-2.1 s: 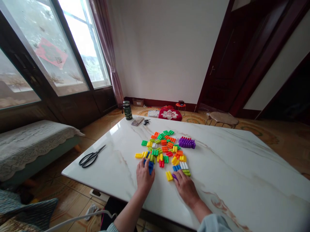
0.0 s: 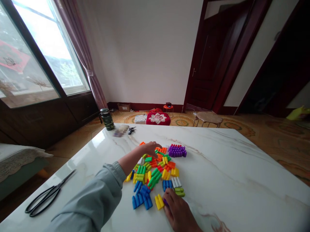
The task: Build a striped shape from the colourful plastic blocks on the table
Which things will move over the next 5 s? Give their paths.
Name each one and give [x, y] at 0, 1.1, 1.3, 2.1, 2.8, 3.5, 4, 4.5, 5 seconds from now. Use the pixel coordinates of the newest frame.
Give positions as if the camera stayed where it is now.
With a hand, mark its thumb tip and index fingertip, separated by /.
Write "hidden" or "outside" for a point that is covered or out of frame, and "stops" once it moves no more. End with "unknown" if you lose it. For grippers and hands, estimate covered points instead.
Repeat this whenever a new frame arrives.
left hand: [156, 160]/[162, 150] [158, 166]/[167, 155] [158, 167]/[166, 156] [152, 171]/[159, 164] [151, 162]/[154, 155] [156, 156]/[159, 148] [156, 160]/[166, 149] [159, 157]/[166, 150] [154, 157]/[161, 150]

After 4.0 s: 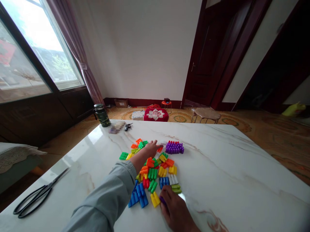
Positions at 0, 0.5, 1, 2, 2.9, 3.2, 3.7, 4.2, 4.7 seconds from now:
orange plastic block: [160, 149] [160, 149] [156, 149] [157, 185] stops
orange plastic block: [139, 141] [139, 141] [139, 141] [139, 142] [138, 143] [139, 143] [141, 169] hidden hidden
left hand: [153, 157]/[163, 146] [156, 153]/[163, 147] [150, 154]/[157, 147] [135, 150]/[140, 138] [142, 143]/[141, 140] [141, 148]/[141, 144] [141, 176]/[144, 169] [149, 204]/[149, 187] [150, 204]/[149, 186]
right hand: [165, 204]/[159, 198] [164, 204]/[159, 198] [164, 203]/[159, 198] [164, 202]/[158, 197] [164, 202]/[158, 197] [163, 202]/[158, 197] [163, 202]/[160, 199] [162, 201]/[161, 188] [160, 203]/[160, 190]

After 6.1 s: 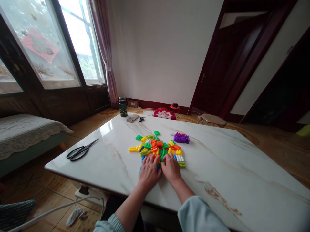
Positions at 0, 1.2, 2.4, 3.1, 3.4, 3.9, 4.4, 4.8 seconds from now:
yellow plastic block: [179, 152] [179, 152] [179, 152] [179, 152] [179, 152] [179, 152] [175, 157] [173, 161]
lime green plastic block: [182, 164] hidden [177, 168] [177, 168] [177, 168] [179, 178] stops
orange plastic block: [176, 148] [176, 148] [176, 148] [176, 148] [176, 148] [176, 148] [172, 152] [171, 154]
left hand: [160, 167]/[159, 157] [160, 167]/[159, 157] [163, 177]/[169, 166] [164, 176]/[169, 166] [163, 176]/[169, 166] [162, 175]/[166, 162] [161, 172]/[163, 165] [160, 172]/[163, 165]

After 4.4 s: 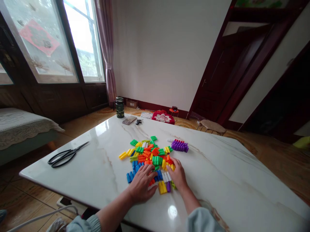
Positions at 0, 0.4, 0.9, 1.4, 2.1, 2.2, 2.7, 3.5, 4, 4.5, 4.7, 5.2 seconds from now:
yellow plastic block: [165, 165] [164, 165] [163, 163] [160, 164] [173, 157] [178, 154] [175, 149] [174, 150] [176, 151] [174, 150] [173, 148] [174, 148]
yellow plastic block: [172, 167] [170, 171] hidden hidden [173, 175] stops
orange plastic block: [170, 161] [168, 164] hidden hidden [166, 167] stops
right hand: [169, 164]/[170, 157] [165, 168]/[167, 159] [164, 166]/[161, 159] [163, 167]/[161, 167] [176, 160]/[175, 157] [181, 156]/[179, 155] [176, 149]/[174, 149] [179, 154]/[178, 150] [176, 153]/[176, 154] [176, 153]/[175, 153] [175, 155]/[171, 152] [177, 156]/[173, 153]

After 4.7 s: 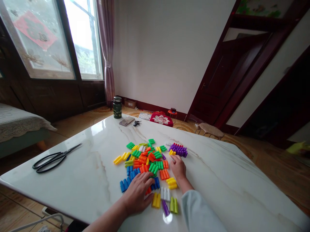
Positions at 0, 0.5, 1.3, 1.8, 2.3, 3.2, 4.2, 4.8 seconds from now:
yellow plastic block: [172, 183] [172, 183] [172, 184] [184, 165] [181, 159] [179, 155] stops
yellow plastic block: [118, 160] [118, 160] [118, 160] [118, 160] [118, 160] [118, 160] [118, 160] [126, 157]
left hand: [150, 195]/[155, 185] [150, 194]/[156, 184] [150, 194]/[156, 185] [150, 193]/[155, 185] [149, 192]/[156, 185] [150, 193]/[155, 185] [151, 195]/[156, 186] [129, 167]/[132, 158]
right hand: [174, 161]/[170, 157] [176, 162]/[172, 158] [174, 189]/[170, 180] [182, 167]/[183, 166] [181, 163]/[182, 165] [175, 165]/[177, 159] [180, 185]/[176, 174] [180, 188]/[177, 176]

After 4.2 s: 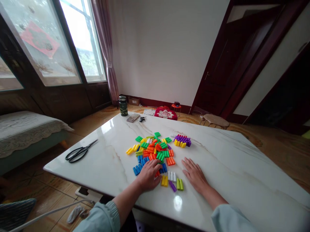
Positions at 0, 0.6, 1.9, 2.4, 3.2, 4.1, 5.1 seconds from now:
yellow plastic block: hidden hidden [148, 138] [148, 140] [153, 139] [165, 176] [194, 151]
yellow plastic block: [130, 151] [136, 148] [151, 165] stops
left hand: [160, 177]/[163, 170] [139, 156]/[141, 149] [149, 141]/[149, 136] [152, 145]/[149, 138] [157, 139]/[153, 138] [165, 177]/[163, 173] [162, 181]/[161, 164]
right hand: [185, 170]/[181, 161] [185, 172]/[182, 162] [185, 172]/[182, 162] [185, 171]/[182, 162] [185, 171]/[182, 162] [176, 176]/[173, 167] [195, 151]/[196, 151]

